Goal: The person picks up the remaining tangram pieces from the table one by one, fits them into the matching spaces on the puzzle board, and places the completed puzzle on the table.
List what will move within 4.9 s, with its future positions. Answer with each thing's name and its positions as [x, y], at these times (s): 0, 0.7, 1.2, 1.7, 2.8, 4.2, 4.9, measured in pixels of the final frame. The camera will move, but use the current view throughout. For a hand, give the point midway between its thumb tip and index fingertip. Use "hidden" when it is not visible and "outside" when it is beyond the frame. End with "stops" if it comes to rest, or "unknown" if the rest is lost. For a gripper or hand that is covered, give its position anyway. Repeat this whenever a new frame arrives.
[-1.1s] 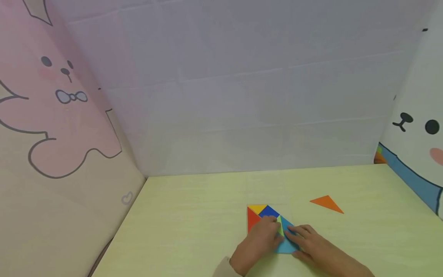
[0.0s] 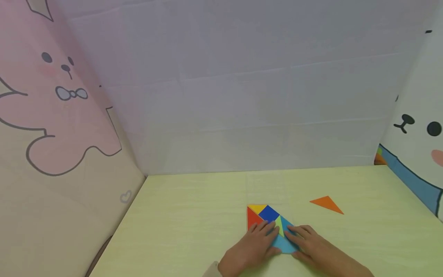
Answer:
right hand: [285, 246] [285, 246] [286, 245] [294, 232] [303, 215] [320, 207] [323, 205]

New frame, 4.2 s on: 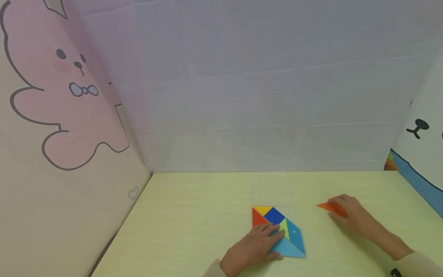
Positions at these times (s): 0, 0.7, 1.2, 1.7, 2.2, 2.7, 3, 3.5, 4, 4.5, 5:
orange triangular tangram piece: [335, 209] [335, 208] [335, 208] [334, 208] [333, 209] [332, 210] [327, 210] [322, 211] [315, 212] [308, 213] [303, 214]
right hand: [327, 210] [330, 209] [332, 207] [332, 208] [331, 209] [328, 207] [324, 207] [318, 208] [311, 209] [304, 210] [299, 210]

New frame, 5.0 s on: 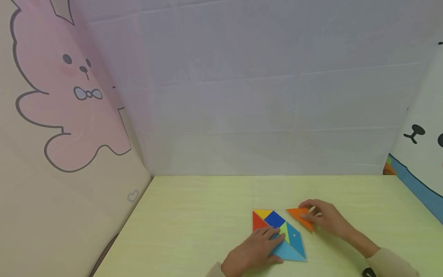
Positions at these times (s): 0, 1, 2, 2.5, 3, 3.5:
orange triangular tangram piece: [302, 216] [295, 217] [290, 216] [289, 217] [289, 217] hidden
right hand: [299, 213] [291, 215] [286, 214] stops

